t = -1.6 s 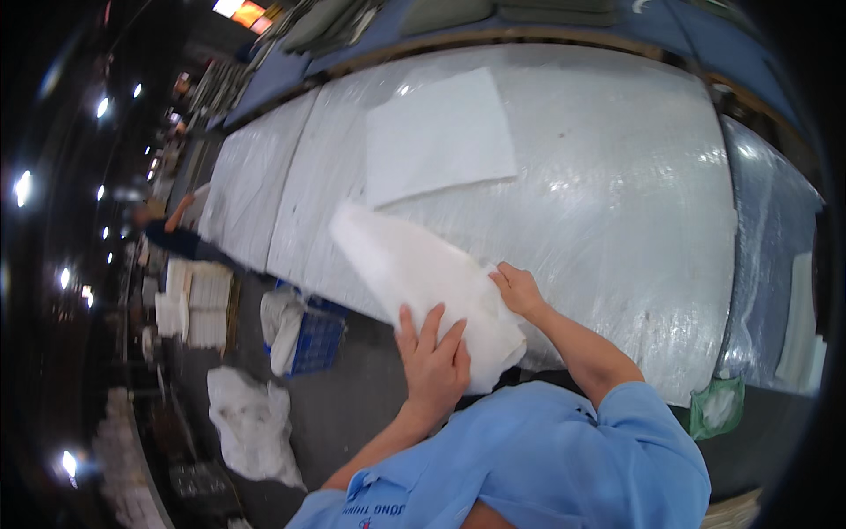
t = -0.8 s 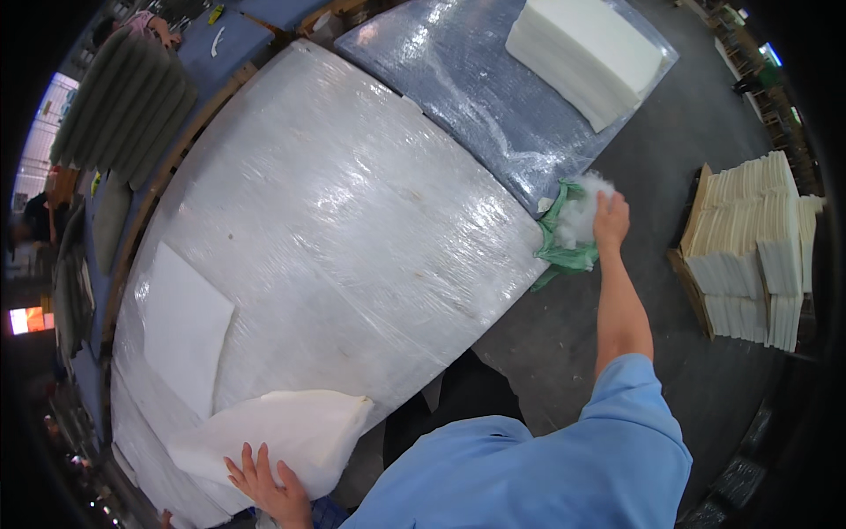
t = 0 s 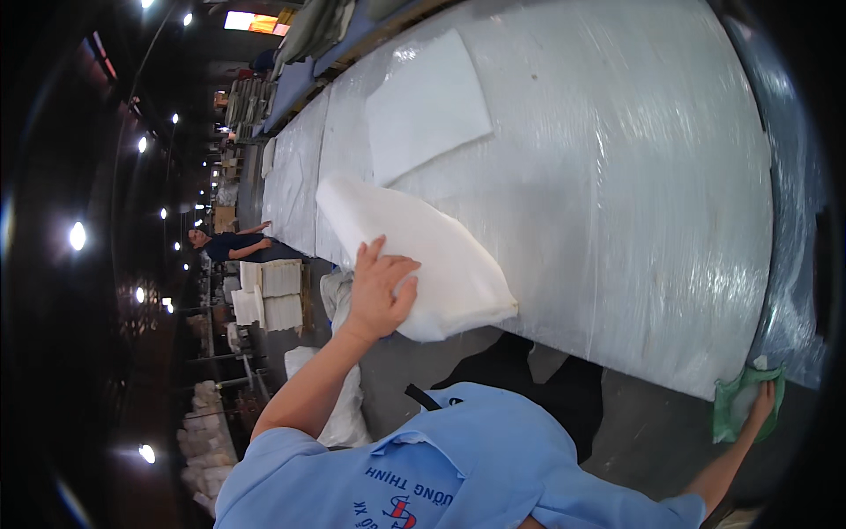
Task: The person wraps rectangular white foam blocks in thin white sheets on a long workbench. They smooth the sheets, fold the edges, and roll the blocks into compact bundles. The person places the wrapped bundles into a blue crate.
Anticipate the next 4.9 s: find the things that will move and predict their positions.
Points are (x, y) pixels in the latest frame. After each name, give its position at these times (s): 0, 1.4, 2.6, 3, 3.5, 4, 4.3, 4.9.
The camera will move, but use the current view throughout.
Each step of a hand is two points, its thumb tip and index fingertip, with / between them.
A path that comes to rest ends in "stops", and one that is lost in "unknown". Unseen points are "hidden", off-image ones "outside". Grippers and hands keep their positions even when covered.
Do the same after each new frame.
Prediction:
white foam block wrapped in batting: (423, 259) (384, 266) (387, 256) (391, 260) (395, 285) (374, 288) (381, 285) (372, 285)
left hand: (407, 293)/(412, 275) (425, 341)/(428, 328) (373, 286)/(350, 252) (416, 270)/(408, 242) (395, 305)/(394, 270) (368, 289)/(365, 270) (358, 288)/(361, 273) (345, 274)/(337, 264)
right hand: (773, 363)/(775, 358) (354, 207)/(378, 205) (485, 252)/(488, 170) (498, 317)/(493, 237) (491, 254)/(511, 260) (425, 291)/(441, 275) (404, 288)/(410, 280) (405, 263)/(420, 265)

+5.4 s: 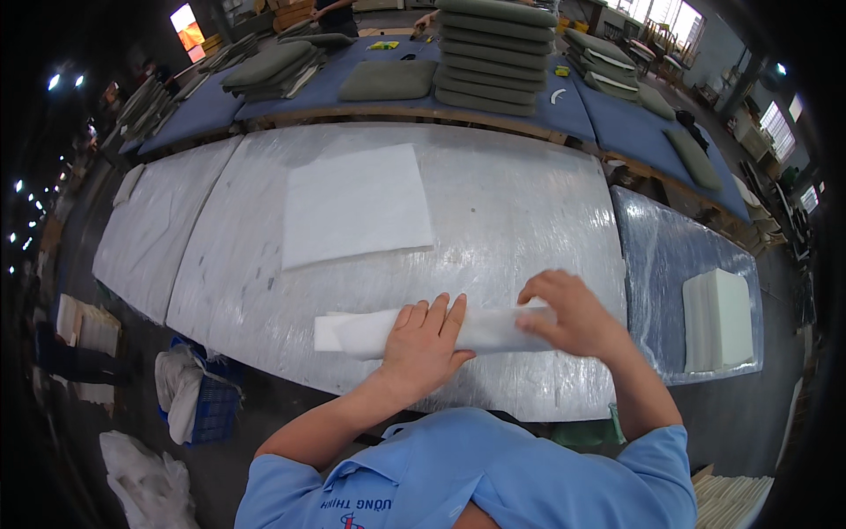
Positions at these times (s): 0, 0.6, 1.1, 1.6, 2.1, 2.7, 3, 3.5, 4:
white foam block wrapped in batting: (443, 331) (457, 339) (465, 339) (458, 338) (450, 336) (455, 318) (460, 317) (460, 333) (479, 323)
left hand: (471, 356)/(462, 299) (521, 342)/(502, 297) (522, 329)/(499, 326) (512, 310)/(497, 317) (403, 308)/(395, 322) (398, 279)/(383, 301) (399, 282)/(389, 279) (531, 334)/(517, 274) (525, 329)/(514, 273)
right hand: (518, 310)/(524, 302) (539, 309)/(537, 306) (552, 310)/(553, 309) (535, 316)/(531, 326) (494, 344)/(485, 306) (513, 285)/(506, 282) (542, 287)/(523, 281) (515, 291)/(511, 312) (574, 266)/(561, 273)

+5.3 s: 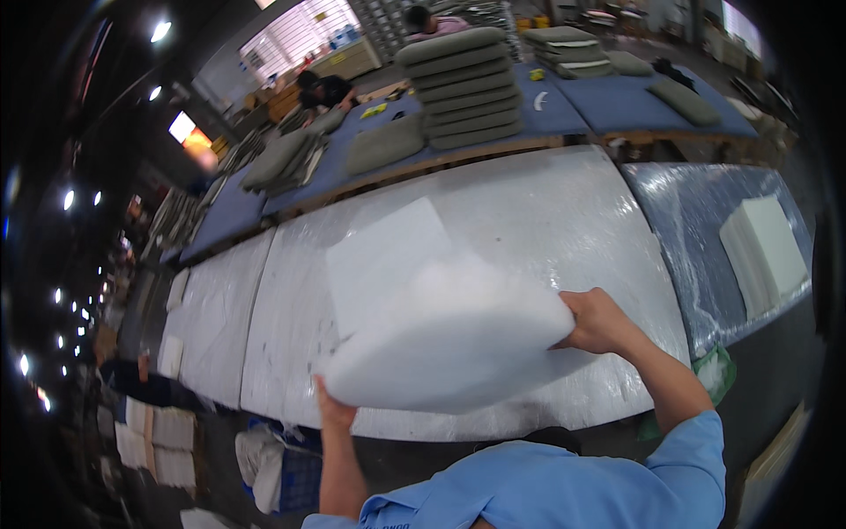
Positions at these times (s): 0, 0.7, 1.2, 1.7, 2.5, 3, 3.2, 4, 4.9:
white foam block wrapped in batting: (447, 337) (420, 405) (430, 415) (436, 400) (422, 415) (415, 420) (416, 418) (393, 430) (414, 444)
left hand: (316, 373)/(344, 356) (346, 407)/(341, 378) (355, 384)/(367, 388) (350, 363)/(362, 376) (326, 364)/(356, 360) (367, 415)/(334, 410) (367, 410)/(332, 405) (379, 435)/(348, 402) (354, 432)/(346, 404)
right hand: (549, 348)/(554, 317) (437, 314)/(428, 316) (353, 412)/(368, 398) (361, 385)/(379, 381) (353, 409)/(375, 386) (344, 391)/(370, 399) (329, 407)/(358, 394) (351, 408)/(373, 404) (404, 409)/(422, 410)

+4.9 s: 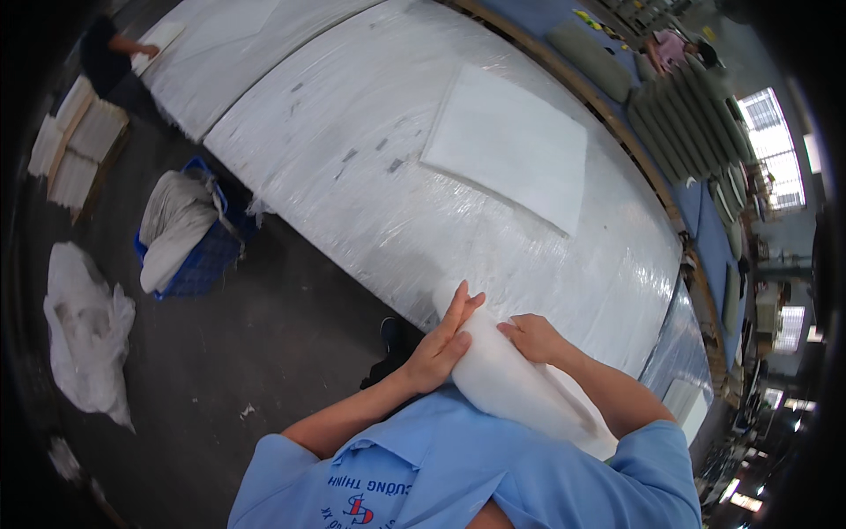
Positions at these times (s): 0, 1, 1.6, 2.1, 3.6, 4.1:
white foam block wrapped in batting: (518, 384) (507, 389) (518, 378) (560, 292) (536, 318) (521, 302)
left hand: (469, 336)/(462, 284) (451, 290)/(452, 269) (514, 340)/(524, 336) (566, 287)/(555, 270) (590, 219)/(583, 193) (531, 241)/(530, 240)
right hand: (499, 323)/(504, 333) (485, 353)/(493, 363) (517, 300)/(517, 315) (589, 287)/(574, 301) (574, 215)/(564, 216) (585, 239)/(573, 242)

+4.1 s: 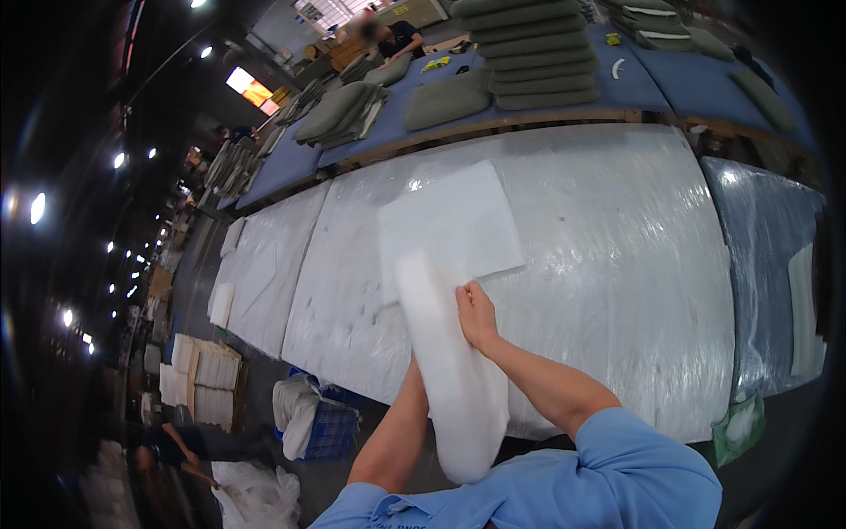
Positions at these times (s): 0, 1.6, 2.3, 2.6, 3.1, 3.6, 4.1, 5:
white foam block wrapped in batting: (452, 370) (456, 325) (444, 323) (432, 320) (431, 333) (424, 324) (427, 328) (403, 324)
left hand: (435, 320)/(452, 314) (486, 372)/(493, 351) (473, 406)/(483, 358) (474, 407)/(476, 351) (456, 413)/(458, 356) (450, 424)/(458, 345) (453, 418)/(456, 348) (449, 435)/(448, 349)
right hand: (458, 288)/(460, 295) (486, 384)/(501, 382) (477, 374)/(478, 376) (476, 372)/(472, 378) (469, 391)/(477, 381) (445, 392)/(459, 390) (471, 370)/(475, 379) (435, 398)/(450, 396)

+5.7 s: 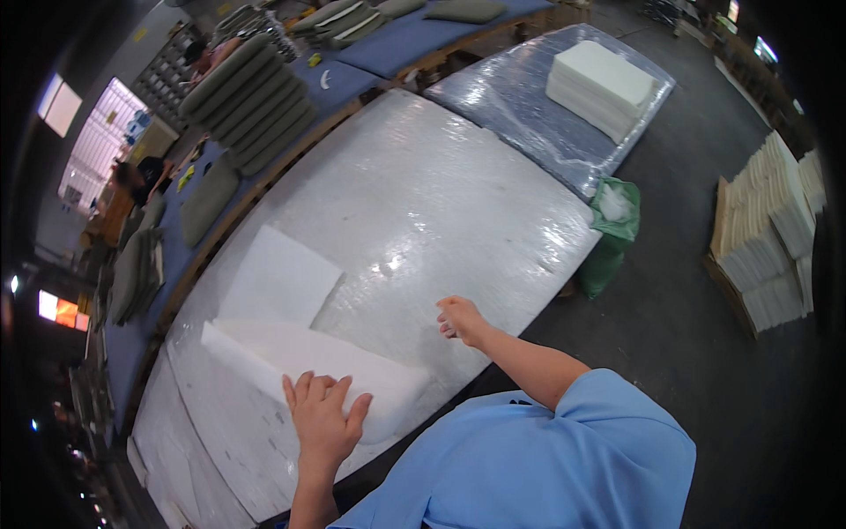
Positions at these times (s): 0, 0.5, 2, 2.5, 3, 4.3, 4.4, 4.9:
white foam block wrapped in batting: (317, 370) (340, 346) (339, 325) (304, 347) (321, 342) (352, 414) (351, 415) (353, 421)
left hand: (366, 398)/(351, 380) (338, 363)/(334, 354) (360, 345)/(357, 341) (368, 365)/(351, 328) (321, 351)/(320, 330) (326, 445)/(311, 427) (325, 443)/(314, 432) (314, 437)/(305, 433)
right hand: (443, 299)/(440, 306) (618, 221)/(614, 223) (577, 223)/(575, 207) (415, 413)/(397, 354) (428, 351)/(417, 312) (362, 413)/(344, 397) (359, 413)/(347, 401) (356, 402)/(357, 396)

